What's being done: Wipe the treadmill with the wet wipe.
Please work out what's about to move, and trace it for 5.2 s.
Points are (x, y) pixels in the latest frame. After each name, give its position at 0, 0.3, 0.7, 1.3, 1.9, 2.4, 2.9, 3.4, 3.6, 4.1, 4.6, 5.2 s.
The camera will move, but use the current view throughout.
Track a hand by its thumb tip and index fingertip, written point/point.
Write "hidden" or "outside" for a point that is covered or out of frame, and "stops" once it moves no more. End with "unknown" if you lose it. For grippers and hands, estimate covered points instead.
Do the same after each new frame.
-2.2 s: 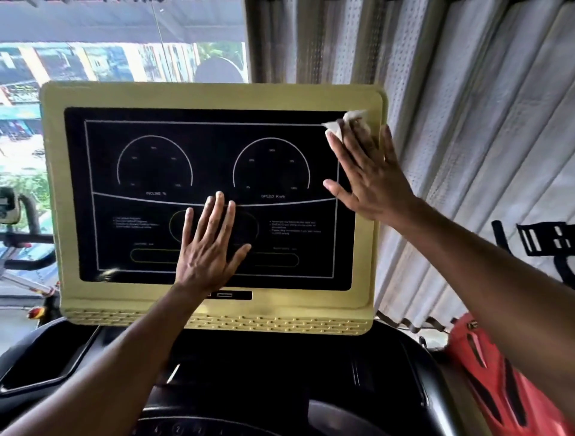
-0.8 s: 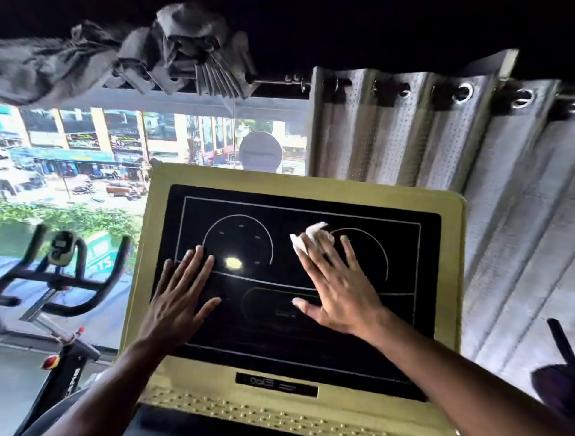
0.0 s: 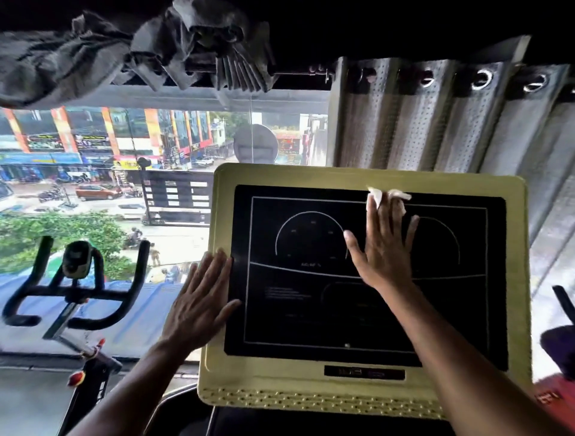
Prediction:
white wet wipe: (387, 197) (305, 219) (310, 183) (277, 219) (251, 266) (366, 249) (277, 264) (290, 277) (380, 281) (243, 345) (415, 344) (466, 283)
left hand: (237, 296)/(225, 257) (234, 297)/(222, 257) (231, 294)/(222, 259) (220, 306)/(215, 273) (219, 307)/(217, 277) (218, 308)/(216, 276) (218, 229)/(226, 201) (247, 231)/(255, 201) (264, 259)/(271, 228) (266, 256)/(270, 226) (290, 298)/(293, 265) (328, 309)/(324, 276)
right hand: (342, 231)/(369, 199) (279, 264)/(297, 223) (283, 232)/(296, 189) (270, 267)/(269, 224) (238, 319)/(243, 273) (325, 285)/(351, 248) (241, 318)/(266, 271) (267, 316)/(290, 280) (339, 307)/(368, 281) (239, 402)/(243, 348) (368, 382)/(391, 343) (439, 316)/(457, 285)

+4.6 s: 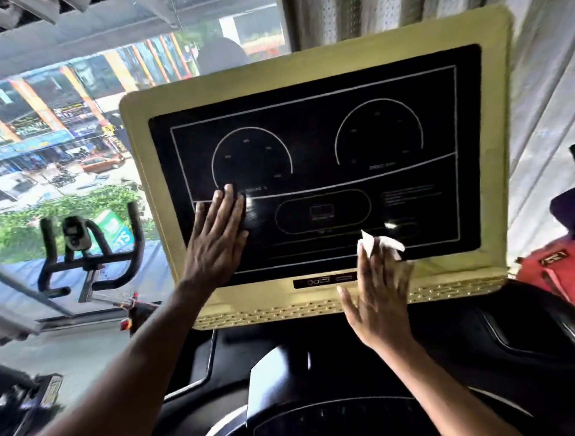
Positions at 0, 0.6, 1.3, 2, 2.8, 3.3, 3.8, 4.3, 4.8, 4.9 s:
white wet wipe: (381, 244) (433, 168) (427, 154) (444, 307) hidden hidden (423, 363) (382, 342) (331, 339) (298, 338)
left hand: (245, 228)/(238, 194) (285, 230)/(275, 197) (322, 254)/(305, 225) (377, 303)/(351, 266) (425, 349)/(396, 326) (414, 389)/(384, 350) (341, 410)/(319, 369) (300, 430)/(268, 392) outside/(248, 404) outside/(245, 402)
right hand: (337, 287)/(357, 248) (404, 211)/(424, 173) (407, 204)/(416, 162) (458, 360)/(441, 320) (466, 340)/(449, 307) (418, 333)/(409, 299) (443, 412)/(410, 360) (386, 395)/(368, 342) (331, 392)/(317, 343) (291, 388)/(287, 343)

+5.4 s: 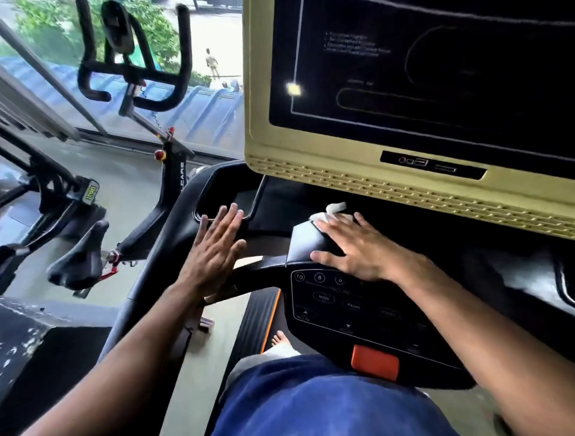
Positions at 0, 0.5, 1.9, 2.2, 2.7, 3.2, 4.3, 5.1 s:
white wet wipe: (331, 213) (301, 212) (267, 212) (240, 254) (236, 311) outside hidden hidden
left hand: (242, 240)/(239, 213) (224, 219)/(223, 189) (162, 263)/(156, 236) (156, 268)/(148, 242) (194, 325)/(175, 292) outside unknown
right hand: (308, 262)/(311, 222) (281, 250)/(292, 214) (259, 254)/(258, 214) (226, 287)/(234, 257) (240, 315)/(225, 314) outside unknown

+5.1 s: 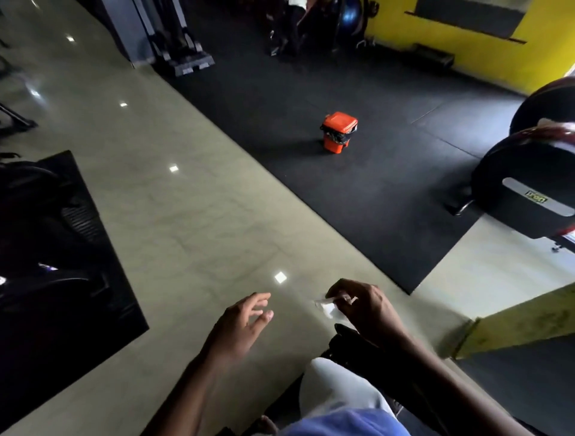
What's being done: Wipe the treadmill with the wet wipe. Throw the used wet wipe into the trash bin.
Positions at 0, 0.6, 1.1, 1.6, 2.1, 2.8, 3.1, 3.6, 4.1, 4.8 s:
white wet wipe: (331, 307) (336, 202) (321, 143) (361, 104) (364, 72) (357, 65) (357, 68) (358, 74) (351, 83) hidden
left hand: (272, 314)/(272, 298) (288, 191)/(290, 186) (295, 153)/(295, 150) (341, 104)/(341, 103) (343, 82)/(343, 82) (341, 72)/(340, 73) (341, 73)/(340, 74) stops
right hand: (340, 300)/(331, 302) (338, 200)/(335, 199) (323, 140)/(321, 137) (361, 105)/(361, 101) (366, 73)/(364, 70) (359, 65)/(359, 64) (359, 68)/(359, 66) (360, 74)/(359, 73) (353, 84)/(355, 82) (354, 77)/(355, 77)

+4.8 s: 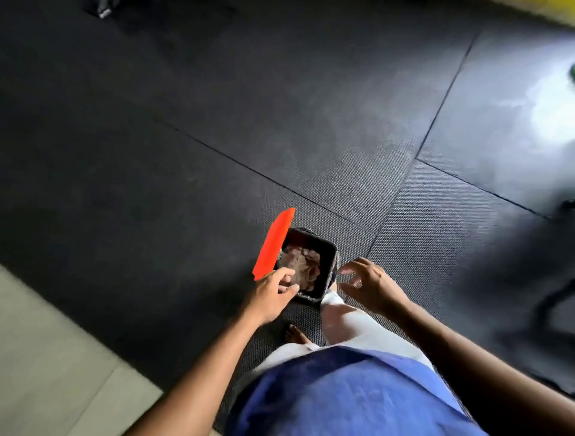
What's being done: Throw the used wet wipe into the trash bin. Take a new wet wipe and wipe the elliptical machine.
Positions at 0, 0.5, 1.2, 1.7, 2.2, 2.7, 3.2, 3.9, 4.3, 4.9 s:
left hand: (294, 290)/(294, 276) (372, 288)/(373, 274) outside unknown
right hand: (342, 287)/(341, 275) (415, 310)/(420, 288) outside unknown

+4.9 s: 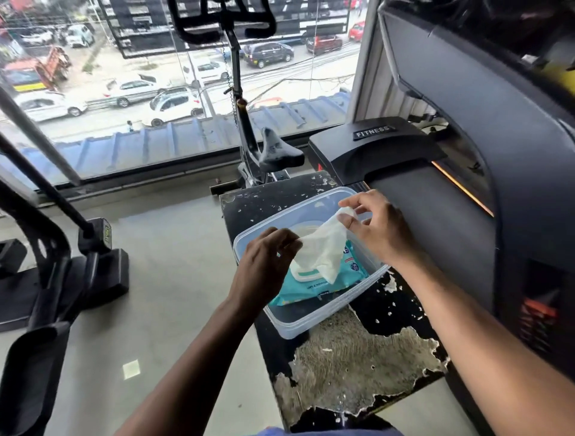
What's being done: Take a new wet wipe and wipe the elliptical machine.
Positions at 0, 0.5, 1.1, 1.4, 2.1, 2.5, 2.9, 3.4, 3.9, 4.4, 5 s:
white wet wipe: (322, 248) (311, 240) (307, 227) (292, 248) (319, 318) (314, 362) (238, 402) outside outside outside outside
left hand: (298, 242)/(299, 247) (309, 242)/(302, 237) (288, 208)/(289, 214) (280, 208)/(281, 215) (280, 341)/(263, 276) (270, 371)/(246, 325) (179, 422)/(165, 374) outside outside outside outside
right hand: (335, 219)/(337, 209) (319, 224)/(317, 226) (326, 203)/(330, 208) (318, 240)/(317, 198) (319, 272)/(312, 254) (303, 326)/(283, 302) (250, 355)/(229, 326) outside/(35, 422) outside outside outside

